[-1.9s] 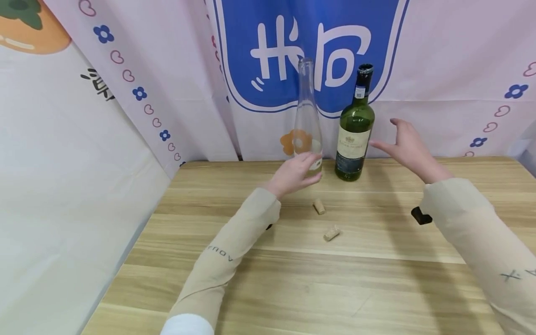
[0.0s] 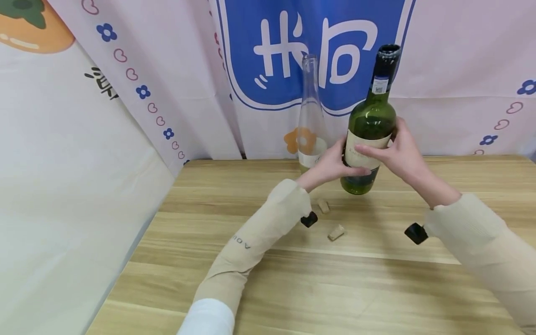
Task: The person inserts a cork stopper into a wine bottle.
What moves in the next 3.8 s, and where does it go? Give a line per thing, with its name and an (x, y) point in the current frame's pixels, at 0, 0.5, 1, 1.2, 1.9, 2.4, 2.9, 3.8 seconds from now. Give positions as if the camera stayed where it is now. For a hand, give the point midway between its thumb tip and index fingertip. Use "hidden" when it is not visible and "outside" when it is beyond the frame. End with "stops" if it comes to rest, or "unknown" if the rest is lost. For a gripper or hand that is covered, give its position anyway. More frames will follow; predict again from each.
green wine bottle: (369, 133) (366, 151) (362, 195) (358, 207) (353, 221) stops
tan cork stopper: (323, 206) (323, 206) (323, 206) (323, 206) (323, 206) (323, 206) (323, 206) (326, 190)
left hand: (357, 152) (354, 176) (353, 215) (348, 225) (342, 232) (326, 217) (324, 208) (319, 192)
right hand: (361, 131) (349, 149) (344, 183) (338, 195) (334, 212) stops

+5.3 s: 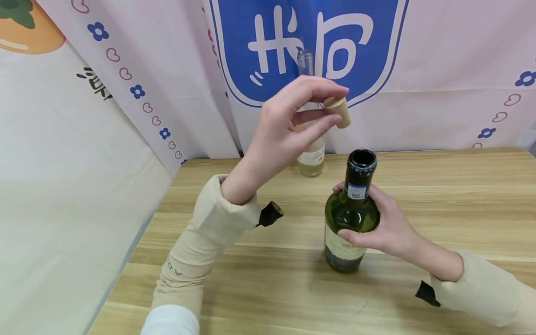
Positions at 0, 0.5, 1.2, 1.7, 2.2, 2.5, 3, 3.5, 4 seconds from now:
tan cork stopper: (338, 112) (362, 139) (367, 152) stops
left hand: (333, 108) (360, 132) (364, 151) (362, 153) (362, 153) (354, 149) (324, 186) (334, 233) (345, 242)

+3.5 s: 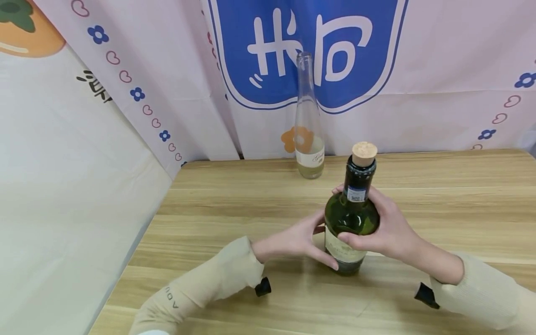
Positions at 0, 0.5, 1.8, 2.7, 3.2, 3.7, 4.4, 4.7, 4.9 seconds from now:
green wine bottle: (352, 221) (352, 221) (366, 132) (359, 123) stops
tan cork stopper: (364, 154) (364, 154) (392, 24) (373, 47) (364, 55) stops
left hand: (334, 235) (345, 244) (351, 162) (344, 137) (340, 137) (337, 157) (298, 164) (298, 151) (299, 148)
right hand: (332, 211) (332, 213) (353, 139) (350, 124) (347, 125) (351, 118) (315, 111) (305, 114) (305, 116)

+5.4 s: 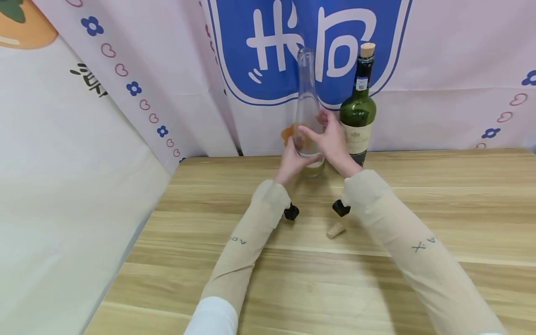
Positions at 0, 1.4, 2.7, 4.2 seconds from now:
clear glass bottle: (309, 119) (394, 150) (393, 193) (391, 196)
tan cork stopper: (336, 230) (336, 230) hidden (343, 183)
left hand: (304, 146) (366, 204) (363, 230) (343, 184)
right hand: (303, 119) (358, 152) (365, 193) (365, 193)

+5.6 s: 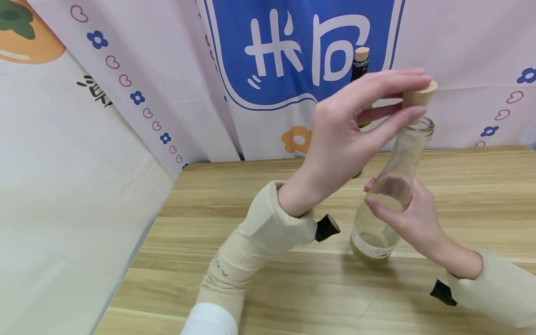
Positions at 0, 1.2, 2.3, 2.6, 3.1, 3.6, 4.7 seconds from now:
clear glass bottle: (389, 195) (389, 196) (390, 197) (390, 197) (386, 188) (349, 149) hidden
tan cork stopper: (418, 96) (425, 116) (421, 114) (421, 114) (421, 107) (363, 43) hidden
left hand: (413, 102) (421, 121) (362, 209) (369, 230) (371, 225) (340, 191) unknown
right hand: (362, 192) (364, 191) (364, 193) (363, 193) (358, 185) (323, 144) unknown

